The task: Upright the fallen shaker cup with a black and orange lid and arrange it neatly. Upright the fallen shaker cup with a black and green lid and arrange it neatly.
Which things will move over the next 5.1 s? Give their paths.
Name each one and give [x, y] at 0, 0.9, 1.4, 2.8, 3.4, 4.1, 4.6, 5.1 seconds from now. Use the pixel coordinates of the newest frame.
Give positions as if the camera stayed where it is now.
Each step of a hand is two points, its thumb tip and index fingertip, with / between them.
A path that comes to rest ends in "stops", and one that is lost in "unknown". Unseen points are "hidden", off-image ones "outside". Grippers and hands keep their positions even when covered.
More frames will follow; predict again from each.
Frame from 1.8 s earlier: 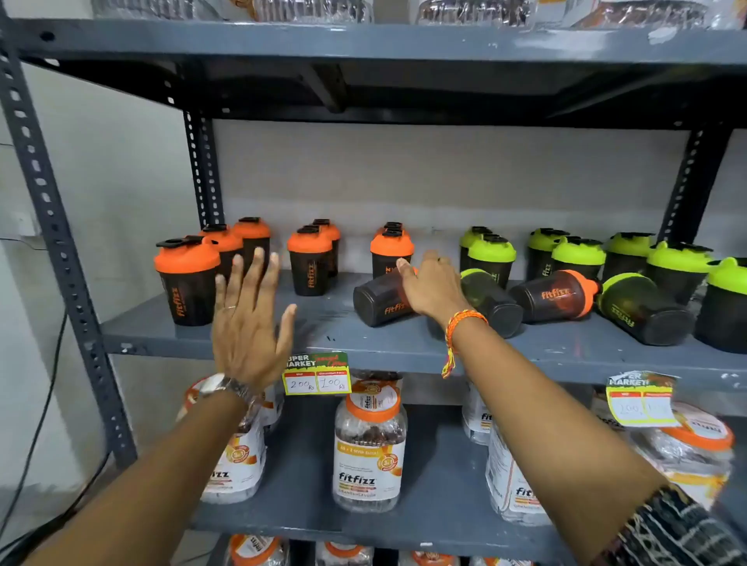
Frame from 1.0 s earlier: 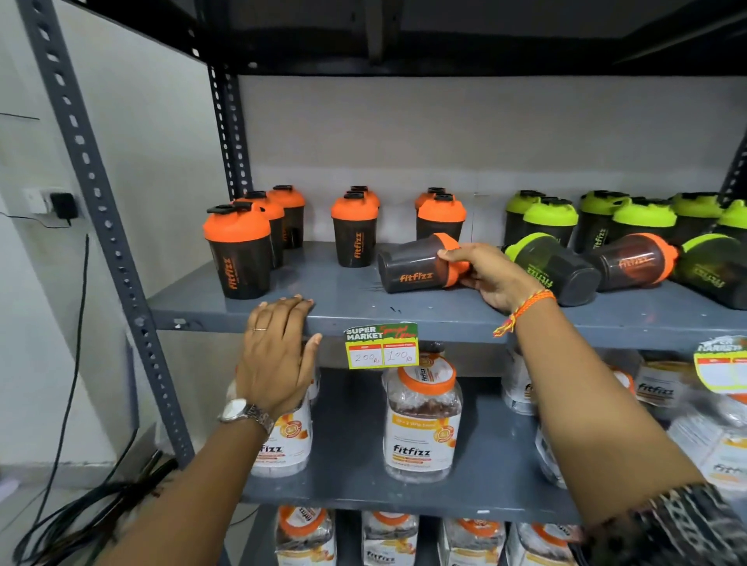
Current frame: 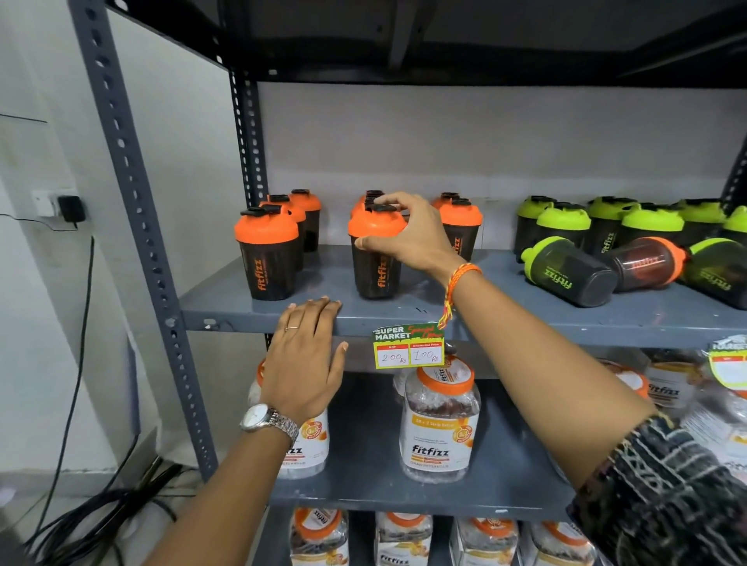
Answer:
black shaker cup with green lid: [570, 272] [570, 272] [574, 275] [605, 257] [619, 262] [638, 256] stops
black shaker cup with orange lid: [642, 264] [642, 264] [642, 264] [642, 264] [642, 264] [637, 265] [625, 263] [630, 266]
left hand: [342, 343]/[334, 307] [347, 320]/[338, 301] [540, 336]/[517, 303] [534, 355]/[522, 315] [533, 354]/[523, 315] [536, 349]/[523, 315] stops
right hand: [360, 241]/[377, 202] [432, 217]/[455, 192] [564, 257]/[598, 260] [609, 285]/[600, 259] [621, 300]/[611, 269] [670, 246]/[660, 270] [660, 247]/[664, 266] [668, 235]/[691, 258]

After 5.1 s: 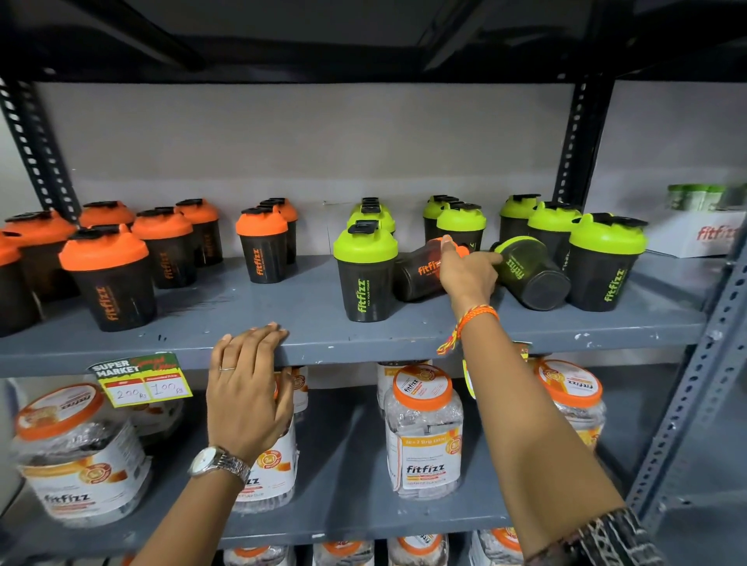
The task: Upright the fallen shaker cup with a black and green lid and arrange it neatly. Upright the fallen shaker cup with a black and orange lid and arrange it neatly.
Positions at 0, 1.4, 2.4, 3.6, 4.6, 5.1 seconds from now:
black shaker cup with orange lid: [428, 270] [252, 263] [239, 269] stops
black shaker cup with green lid: [531, 273] [531, 273] [531, 273] [511, 271] [493, 259] [483, 265]
left hand: [288, 370]/[279, 334] [220, 390]/[220, 337] [234, 384]/[223, 342] [337, 358]/[336, 327] [340, 359]/[336, 328] [343, 350]/[338, 332]
right hand: [447, 237]/[481, 258] [226, 252]/[259, 206] [254, 242]/[288, 191] [498, 264]/[544, 258] [486, 280]/[481, 273] [481, 314]/[483, 267]

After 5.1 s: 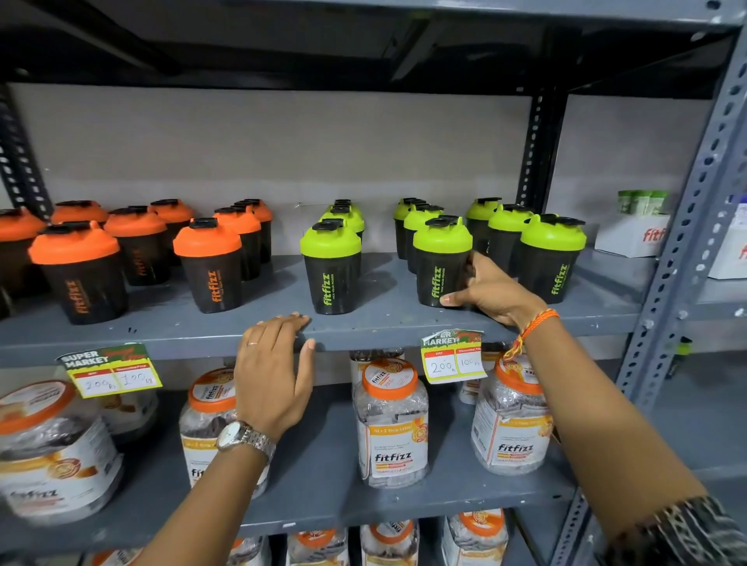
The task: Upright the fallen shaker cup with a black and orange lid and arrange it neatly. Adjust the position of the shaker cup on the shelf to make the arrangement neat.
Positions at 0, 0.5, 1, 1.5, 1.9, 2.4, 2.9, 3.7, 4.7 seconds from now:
black shaker cup with orange lid: [82, 273] [82, 273] [82, 273] [82, 273] [82, 273] [82, 273] [82, 273] [97, 270] [96, 270]
black shaker cup with green lid: [331, 267] [338, 267] [346, 267] stops
left hand: [307, 339]/[304, 324] [342, 312]/[326, 272] [346, 313]/[338, 275] [345, 313]/[337, 274] [344, 314]/[335, 274] [281, 324]/[278, 281] [76, 313]/[16, 289] [86, 322]/[90, 274] [88, 324]/[87, 276]
right hand: [440, 307]/[444, 264] [440, 305]/[446, 257] [452, 308]/[451, 268] [451, 309]/[452, 270] [451, 311]/[453, 270] [423, 309]/[469, 268] [224, 304]/[259, 259] [214, 314]/[230, 273] [211, 319]/[228, 279]

